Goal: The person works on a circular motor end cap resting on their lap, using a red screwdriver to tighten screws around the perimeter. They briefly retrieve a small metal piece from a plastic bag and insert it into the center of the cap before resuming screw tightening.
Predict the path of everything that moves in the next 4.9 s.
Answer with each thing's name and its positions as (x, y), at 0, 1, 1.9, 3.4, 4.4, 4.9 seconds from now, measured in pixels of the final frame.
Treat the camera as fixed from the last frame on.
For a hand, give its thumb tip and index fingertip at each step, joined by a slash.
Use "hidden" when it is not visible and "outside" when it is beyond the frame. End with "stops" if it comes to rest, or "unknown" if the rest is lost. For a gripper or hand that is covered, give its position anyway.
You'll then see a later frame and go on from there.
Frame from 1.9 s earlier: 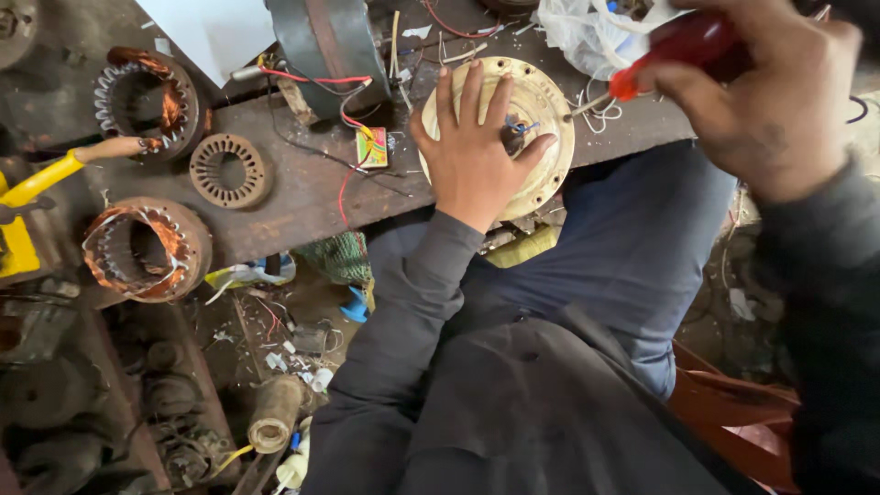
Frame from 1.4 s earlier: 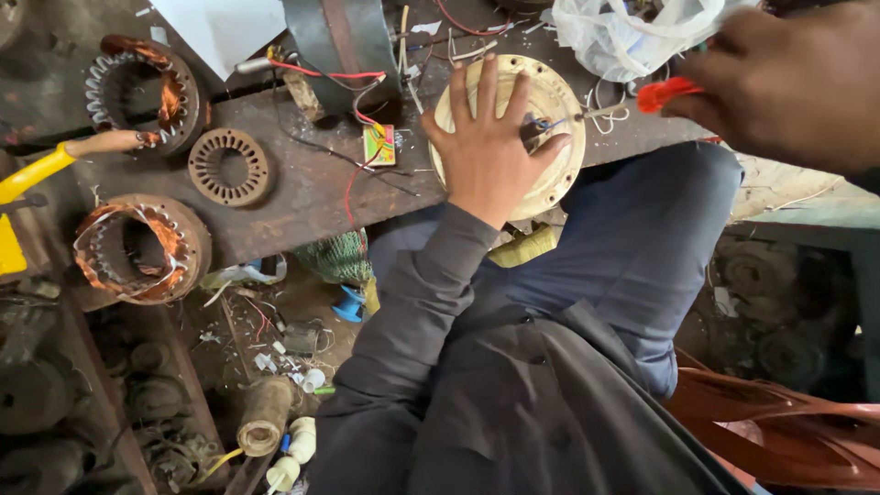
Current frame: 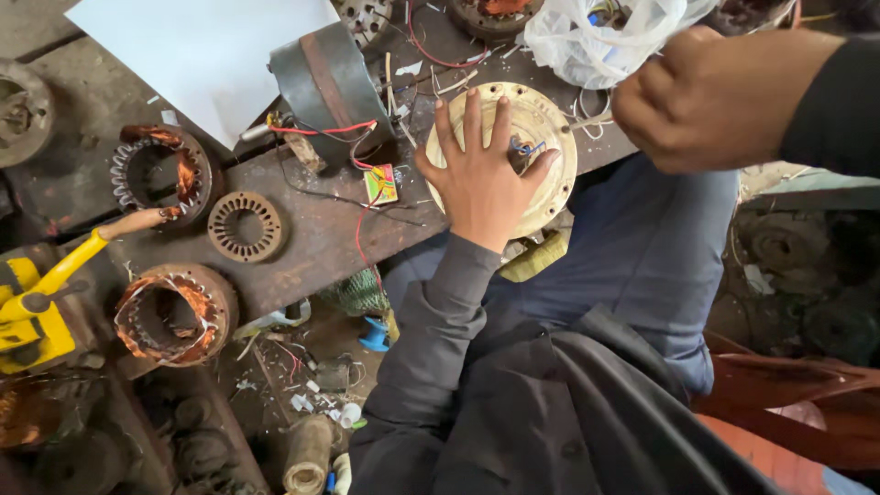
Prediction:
red-handled screwdriver: (646, 106) (636, 94) (636, 108) (575, 54) (565, 54) (556, 50)
left hand: (554, 154)/(505, 100) (540, 149)/(503, 101) (533, 160)/(519, 115) (537, 178)/(524, 86) (538, 177)/(523, 89) (538, 175)/(513, 80)
right hand: (665, 116)/(679, 79) (670, 104)/(674, 59) (618, 130)/(696, 121) (605, 39)/(620, 16) (616, 39)/(604, 27) (567, 32)/(574, 31)

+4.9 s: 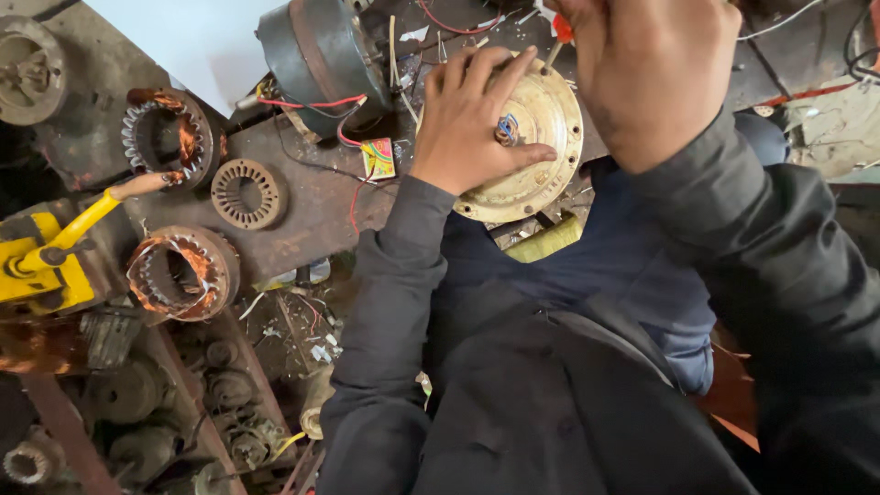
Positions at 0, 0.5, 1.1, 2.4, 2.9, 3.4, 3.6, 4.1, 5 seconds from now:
cream round fan motor housing: (505, 140) (505, 145) (497, 133) (501, 144) (501, 143) (510, 116) (511, 101) (515, 73) (525, 150)
red-handled screwdriver: (564, 28) (589, 34) (644, 41) hidden hidden hidden (718, 119) (635, 147) (597, 101)
left hand: (550, 162)/(530, 56) (516, 151)/(490, 88) (564, 119)/(525, 118) (516, 147)/(491, 84) (519, 139)/(492, 85) (511, 68)/(473, 76) (510, 45)/(471, 47) (498, 15)/(469, 19) (540, 151)/(519, 87)
right hand: (577, 7)/(586, 6) (626, 15)/(609, 16) (628, 38)/(650, 15) unknown

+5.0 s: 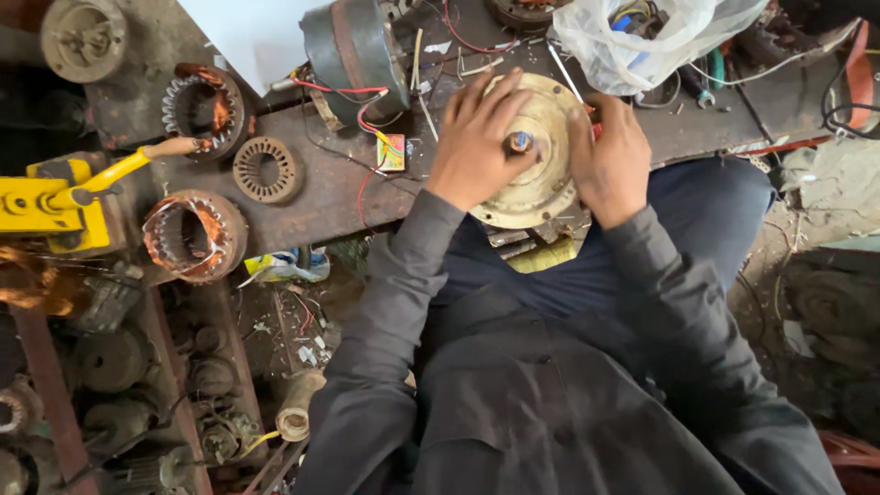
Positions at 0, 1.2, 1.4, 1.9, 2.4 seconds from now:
cream round fan motor housing: (520, 148) (555, 158) (551, 165) (522, 154) (518, 156)
red-handled screwdriver: (590, 115) (582, 96) stops
left hand: (532, 151)/(519, 89) (533, 215)/(474, 164) (517, 181)/(471, 158) (478, 95)/(450, 114) (459, 107)/(448, 130)
right hand: (580, 114)/(593, 107) (641, 157)/(614, 109) (633, 159)/(609, 129) (584, 108)/(584, 119) (572, 90)/(574, 110)

